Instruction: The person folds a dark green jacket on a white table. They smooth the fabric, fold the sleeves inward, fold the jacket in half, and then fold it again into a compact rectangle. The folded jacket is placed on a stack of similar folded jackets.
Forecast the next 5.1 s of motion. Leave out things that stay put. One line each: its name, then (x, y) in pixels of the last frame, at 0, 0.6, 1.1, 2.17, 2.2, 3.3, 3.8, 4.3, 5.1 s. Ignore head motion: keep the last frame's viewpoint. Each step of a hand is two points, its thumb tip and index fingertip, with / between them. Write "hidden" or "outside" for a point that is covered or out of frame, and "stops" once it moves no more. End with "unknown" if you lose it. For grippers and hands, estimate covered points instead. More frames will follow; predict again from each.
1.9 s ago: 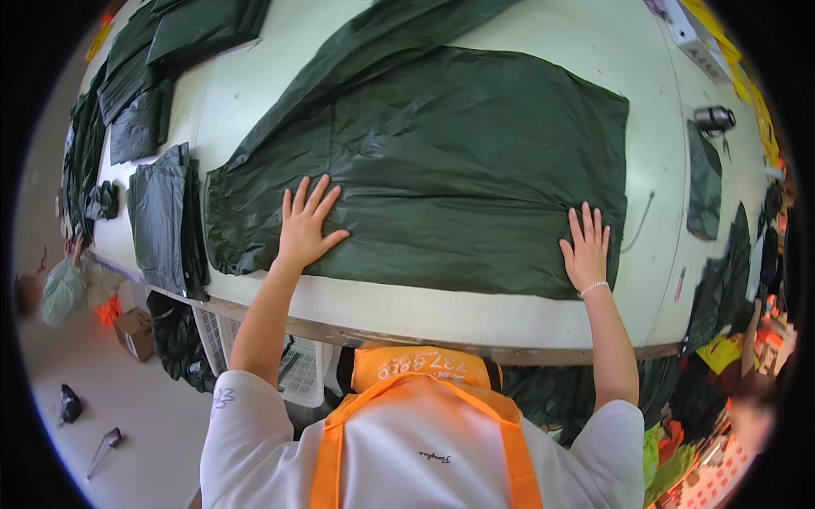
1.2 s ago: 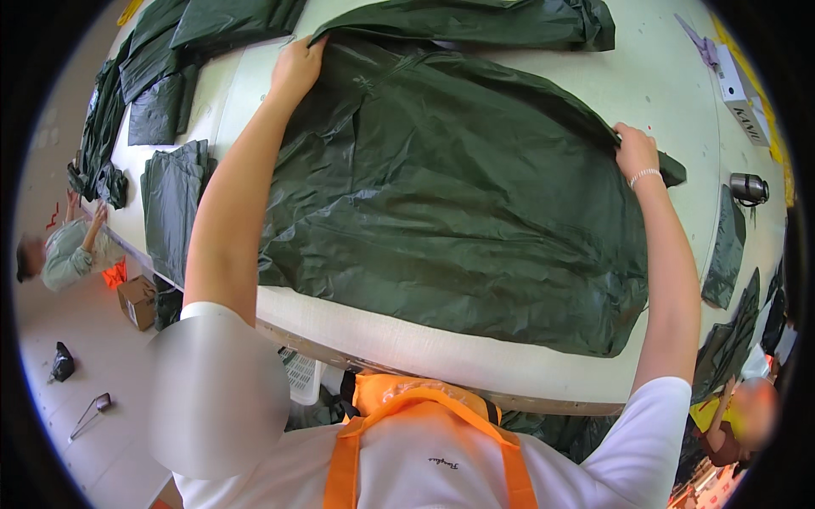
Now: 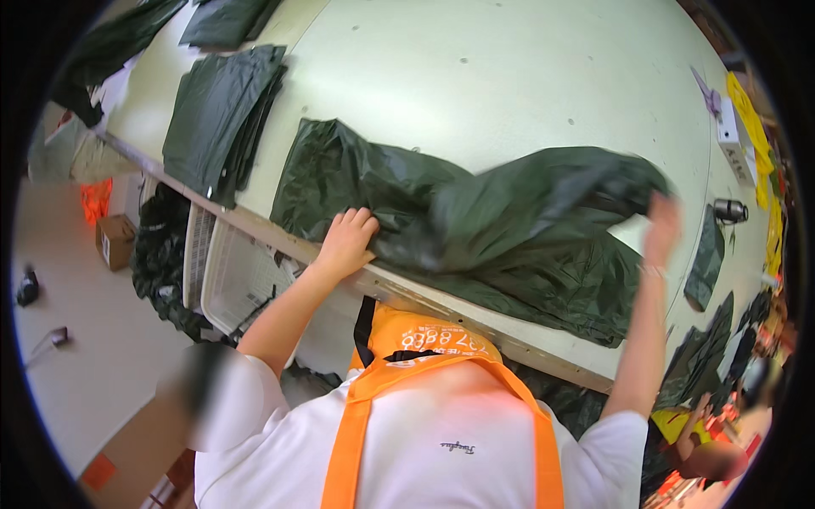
dark green jacket: (452, 229) (470, 237) (473, 251) (496, 240) (496, 240) (447, 223) (444, 210) (394, 199) (394, 199)
left hand: (369, 251)/(372, 232) (357, 152)/(360, 114) (332, 159)/(322, 154) (426, 216)/(431, 163) (426, 215)/(431, 162) (509, 198)/(511, 212) (470, 174)/(486, 194) (470, 188)/(461, 149) (434, 247)/(460, 181)
right hand: (659, 205)/(661, 204) (653, 454)/(650, 443) (673, 492)/(674, 472) (588, 282)/(602, 263) (588, 282)/(603, 263) (519, 252)/(547, 215) (525, 243)/(548, 216) (477, 228)/(501, 197) (505, 212)/(520, 202)

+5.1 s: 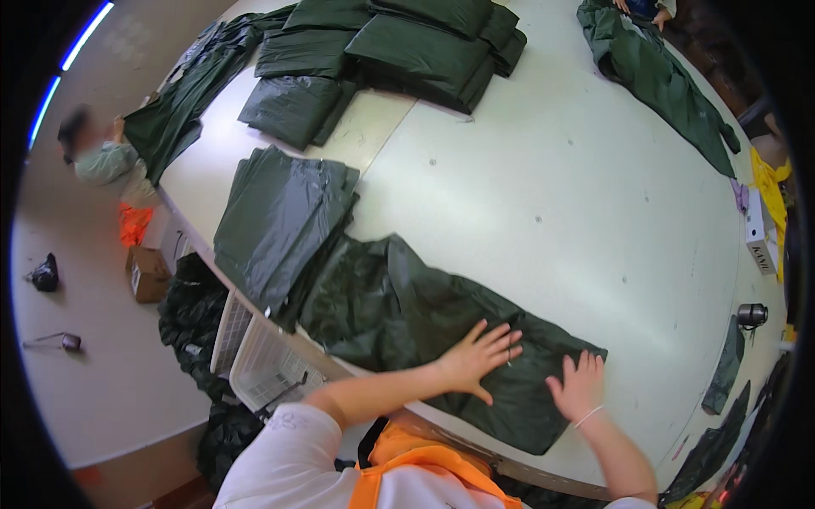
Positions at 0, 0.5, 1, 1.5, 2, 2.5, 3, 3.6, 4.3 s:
dark green jacket: (439, 333) (439, 333) (439, 333) (439, 333) (439, 333) (415, 308) (511, 328) (509, 364) (505, 371)
folded dark green pants: (418, 53) (416, 61) (485, 206) (520, 371) (525, 377) (520, 376) (520, 376) hidden hidden
left hand: (487, 402)/(520, 346) (496, 417)/(526, 361) (494, 399)/(510, 355) (462, 361)/(479, 341) (405, 284)/(390, 254) (338, 322)/(343, 312) (494, 427)/(505, 424) (460, 443)/(478, 433) unknown
right hand: (554, 371)/(568, 360) (479, 69)/(493, 79) (504, 277)/(502, 269) (565, 402)/(563, 392) (568, 401)/(600, 377) (510, 399)/(525, 366) (574, 384)/(578, 363) (545, 435)/(556, 427) (557, 398)/(542, 397)

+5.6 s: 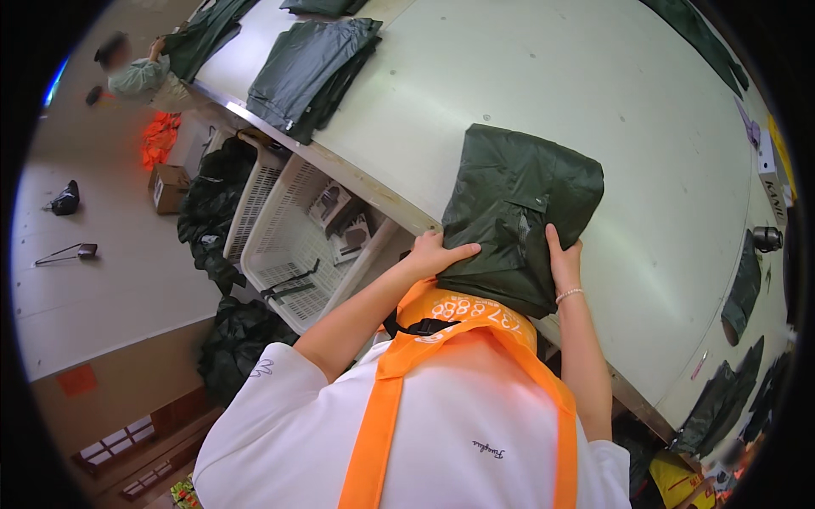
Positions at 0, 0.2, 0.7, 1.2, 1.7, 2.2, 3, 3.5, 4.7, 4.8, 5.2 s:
dark green jacket: (520, 214) (513, 211) (476, 118) (468, 109) (558, 175) (580, 319) (513, 204) (525, 246) (546, 227) (530, 204) (494, 182)
dark green zippered pouch with printed label: (308, 74) (308, 74) (308, 74) (308, 74) (387, 77) (496, 138) (521, 117) (516, 129) (600, 140) (582, 123) (531, 116)
left hand: (471, 253)/(442, 234) (459, 228)/(455, 229) (446, 153)/(438, 157) (389, 121)/(383, 101) (430, 134)/(433, 110) (494, 179)/(498, 172) (465, 180)/(465, 171) (475, 240)/(470, 237) (494, 196)/(526, 163) (499, 197)/(515, 173) (486, 195)/(490, 185)
right hand: (547, 227)/(568, 228) (534, 231)/(590, 234) (449, 146)/(469, 106) (441, 142)/(464, 100) (528, 169)/(544, 172) (547, 320)/(574, 310) (499, 217)/(512, 203) (520, 206)/(534, 198) (593, 148)/(608, 148) (568, 138)/(586, 139) (523, 163)/(535, 151)

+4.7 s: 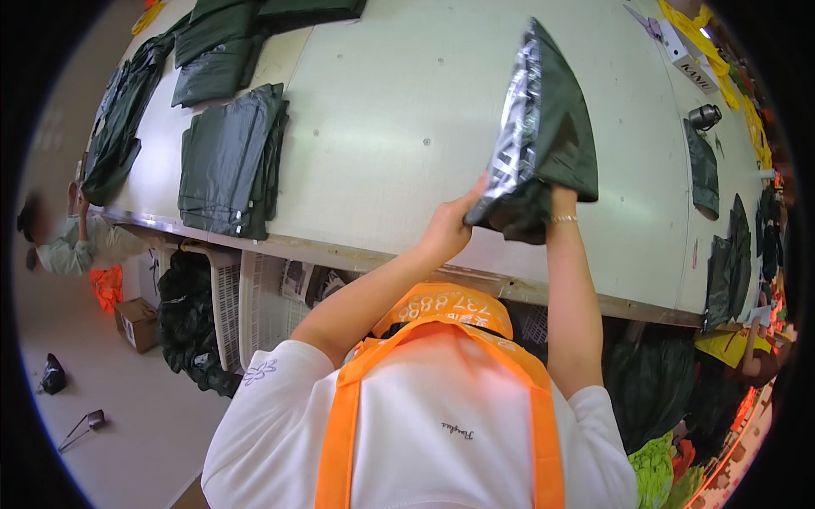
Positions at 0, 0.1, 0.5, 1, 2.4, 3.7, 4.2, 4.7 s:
dark green jacket: (520, 219) (496, 205) (451, 196) (451, 199) (505, 202) (549, 172) (555, 182) (532, 209)
dark green zippered pouch with printed label: (545, 127) (521, 116) (467, 125) (469, 125) (496, 147) (502, 129) (503, 132) (477, 161)
left hand: (465, 214)/(484, 173) (468, 212)/(473, 185) (453, 214)/(450, 201) (459, 220)/(455, 204) (482, 216)/(513, 165) (517, 179)/(566, 166) (525, 194)/(550, 186) (510, 235)/(516, 224)
right hand: (539, 135)/(548, 125) (513, 135)/(524, 125) (478, 173)/(483, 155) (492, 185)/(487, 161) (487, 232)/(489, 217) (554, 204)/(568, 196) (540, 219)/(550, 213) (538, 245)/(549, 240)

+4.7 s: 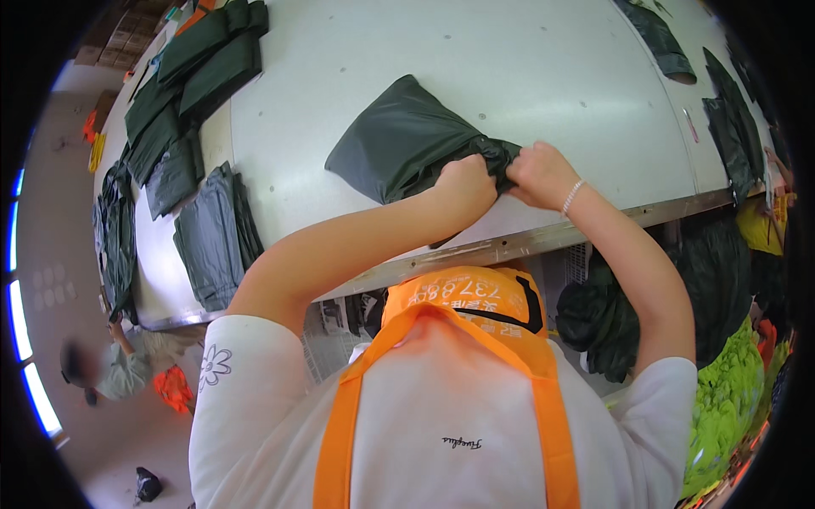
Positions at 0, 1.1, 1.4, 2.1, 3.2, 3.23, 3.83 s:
dark green jacket: (490, 159) (474, 150) (476, 147) (490, 152) hidden hidden hidden
dark green zippered pouch with printed label: (407, 143) (406, 141) (401, 143) (423, 159) (415, 189) (414, 191) (407, 193)
left hand: (479, 195)/(483, 182) (460, 171)/(483, 151) (471, 166)/(485, 147) (481, 218)/(496, 191) (473, 155)/(460, 130) (471, 155)/(458, 131) (454, 178)/(451, 153)
right hand: (514, 192)/(523, 182) (442, 232)/(440, 227) (442, 225)/(441, 224) (489, 234)/(492, 232) (504, 169)/(506, 164) (494, 170)/(496, 166) (464, 177)/(464, 170)

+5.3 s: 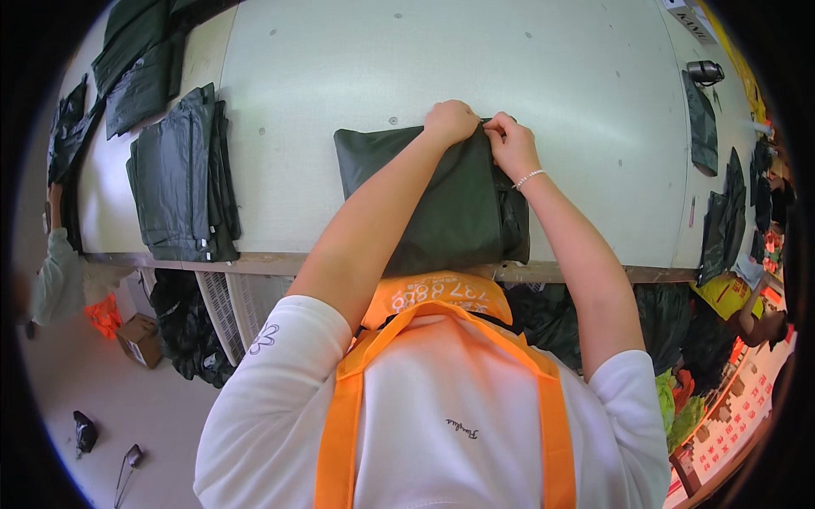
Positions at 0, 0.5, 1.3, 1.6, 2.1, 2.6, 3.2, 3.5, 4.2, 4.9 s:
dark green zippered pouch with printed label: (436, 197) (432, 185) (423, 182) (423, 181) (424, 169) (461, 156) (350, 302) (278, 263) (278, 263) hidden
left hand: (475, 119)/(467, 121) (476, 117)/(466, 118) (497, 173)/(467, 124) (497, 168)/(466, 125) (506, 164)/(481, 117) (431, 204)/(386, 172) (318, 385)/(297, 389) (276, 367)/(271, 369) (481, 276)/(489, 253) (604, 274)/(606, 242)
right hand: (489, 129)/(488, 129) (507, 220)/(508, 219) (504, 227)/(524, 204) (510, 214)/(506, 205) (503, 262)/(503, 257) (538, 188)/(529, 192) (334, 348)/(317, 300) (322, 324)/(321, 296) (522, 297)/(520, 296) (591, 262)/(600, 260)

